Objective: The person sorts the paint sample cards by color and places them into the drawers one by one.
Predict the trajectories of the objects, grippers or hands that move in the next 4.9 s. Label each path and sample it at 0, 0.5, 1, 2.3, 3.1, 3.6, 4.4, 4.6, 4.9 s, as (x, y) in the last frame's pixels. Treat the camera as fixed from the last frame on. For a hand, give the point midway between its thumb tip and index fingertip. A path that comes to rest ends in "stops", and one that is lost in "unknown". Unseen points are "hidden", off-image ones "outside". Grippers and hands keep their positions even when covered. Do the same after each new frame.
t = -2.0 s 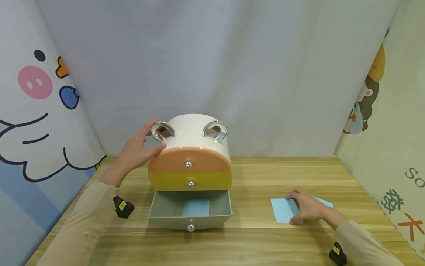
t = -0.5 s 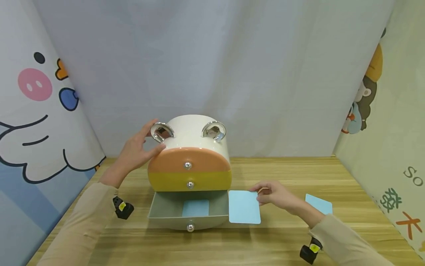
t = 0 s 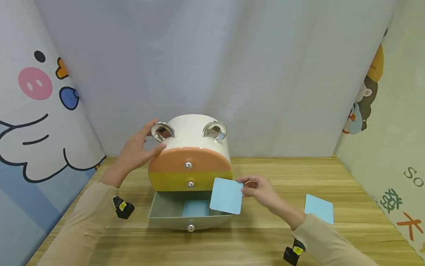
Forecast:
light blue paint sample card: (226, 196) (217, 195) (213, 202) (196, 208) stops
light blue paint sample card: (319, 209) (319, 209) (319, 209) (319, 209) (319, 208) (318, 208) (310, 205) (303, 201) (281, 197)
right hand: (235, 183) (227, 183) (220, 189) (273, 181) (312, 204) (314, 207) (311, 195) (304, 190) (284, 184)

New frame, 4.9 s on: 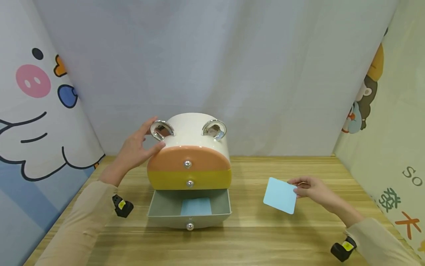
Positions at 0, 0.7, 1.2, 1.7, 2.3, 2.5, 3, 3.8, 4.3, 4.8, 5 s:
light blue paint sample card: (280, 196) (216, 188) (207, 200) (204, 205) (195, 204) stops
right hand: (283, 183) (226, 175) (215, 188) (210, 193) (212, 190) (207, 201) (193, 225) (188, 225) (191, 223) stops

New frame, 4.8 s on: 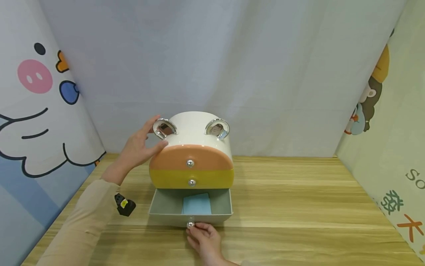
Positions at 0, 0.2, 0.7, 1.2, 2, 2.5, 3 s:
gray-green drawer with silver knob: (191, 208) (191, 208) (192, 203) (193, 199) (193, 195) stops
right hand: (191, 221) (191, 220) (193, 211) (193, 202) (194, 196) (194, 193) (193, 192)

